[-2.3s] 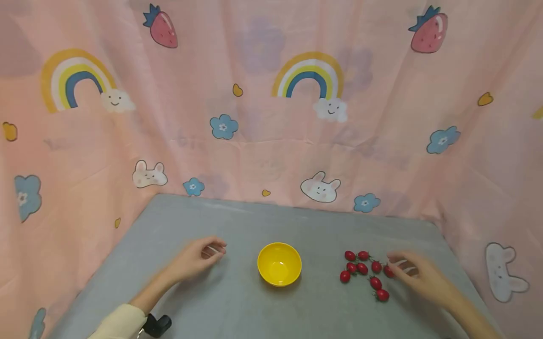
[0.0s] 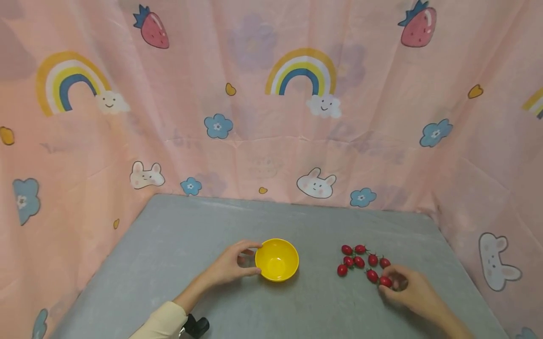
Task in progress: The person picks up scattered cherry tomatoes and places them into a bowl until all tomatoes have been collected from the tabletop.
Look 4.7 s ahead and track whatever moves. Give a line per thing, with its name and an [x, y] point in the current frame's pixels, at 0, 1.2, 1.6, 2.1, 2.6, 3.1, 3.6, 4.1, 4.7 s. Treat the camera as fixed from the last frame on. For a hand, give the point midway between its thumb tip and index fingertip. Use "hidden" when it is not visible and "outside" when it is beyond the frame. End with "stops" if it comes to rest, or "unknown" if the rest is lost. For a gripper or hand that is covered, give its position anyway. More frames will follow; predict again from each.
red cherry tomato: [385, 282] [341, 251] [322, 245] [299, 249] [268, 259] stops
right hand: [387, 282] [344, 253] [325, 247] [304, 251] [308, 251] [349, 247] [380, 255] [387, 261] [386, 262]

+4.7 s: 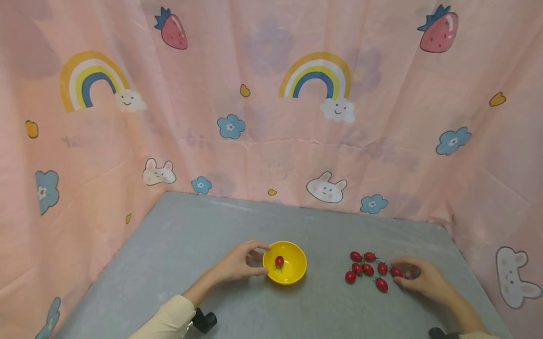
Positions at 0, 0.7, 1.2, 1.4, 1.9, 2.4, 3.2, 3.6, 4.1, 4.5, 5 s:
red cherry tomato: [396, 272] [394, 261] [376, 249] [367, 246] [346, 244] [325, 244] [304, 254] [284, 269] stops
right hand: [397, 271] [394, 258] [378, 247] [371, 244] [350, 243] [329, 244] [308, 253] [316, 253] [356, 255] [379, 259] [388, 269]

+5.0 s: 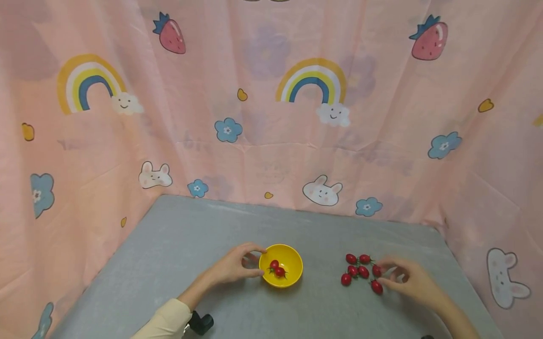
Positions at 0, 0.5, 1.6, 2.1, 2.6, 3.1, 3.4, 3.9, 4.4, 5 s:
red cherry tomato: [377, 286] [377, 286] [377, 283] [377, 270] [361, 261] [346, 251] [335, 250] [317, 250] [301, 255] [283, 268]
right hand: [383, 271] [383, 280] [380, 282] [379, 269] [365, 260] [351, 252] [340, 250] [323, 251] [307, 255] [318, 252]

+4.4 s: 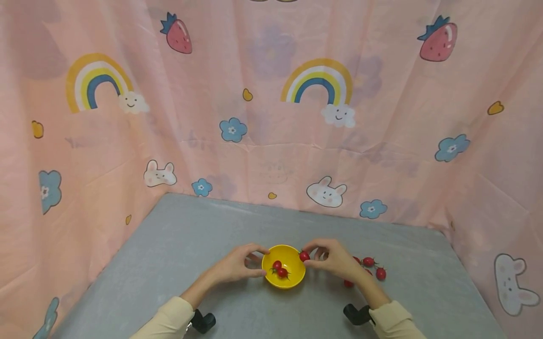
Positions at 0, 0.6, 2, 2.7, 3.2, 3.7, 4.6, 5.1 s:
red cherry tomato: [305, 256] [286, 269] stops
red cherry tomato: [381, 273] [381, 273] [381, 273] [382, 273] [380, 272] [383, 266] [363, 250] [339, 247]
right hand: [310, 256] [322, 254] [386, 266] [384, 272] [383, 272] [385, 266] [367, 249] [345, 247]

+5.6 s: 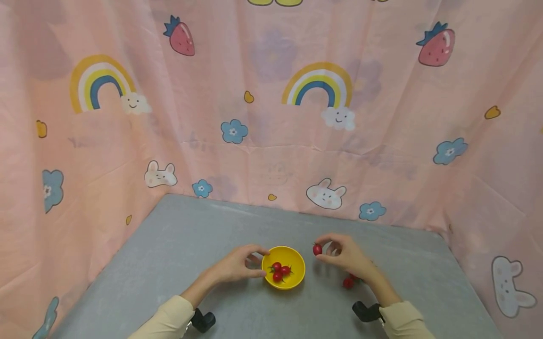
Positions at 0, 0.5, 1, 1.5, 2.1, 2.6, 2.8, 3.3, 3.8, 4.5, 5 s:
red cherry tomato: [317, 250] [306, 258] [290, 278] stops
red cherry tomato: [366, 276] [366, 276] [366, 276] [366, 276] [366, 276] [366, 276] [366, 276] [366, 275] [368, 270] [358, 256] [339, 251]
right hand: [323, 250] [311, 257] [312, 260] [339, 259] [369, 266] [370, 272] [369, 274] [370, 276] [372, 271] [362, 257] [344, 252]

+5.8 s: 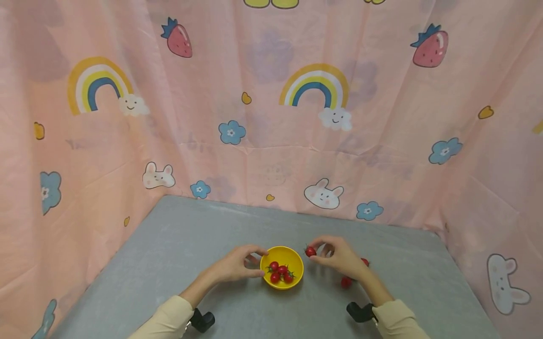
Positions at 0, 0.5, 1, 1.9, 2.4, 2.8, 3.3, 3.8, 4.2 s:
red cherry tomato: [311, 251] [301, 256] [291, 269] stops
red cherry tomato: [365, 262] [365, 262] [365, 262] [365, 262] [365, 262] [363, 262] [365, 259] [365, 252] [356, 247]
right hand: [316, 253] [306, 256] [320, 257] [368, 259] [369, 261] [369, 261] [370, 261] [369, 254] [360, 247]

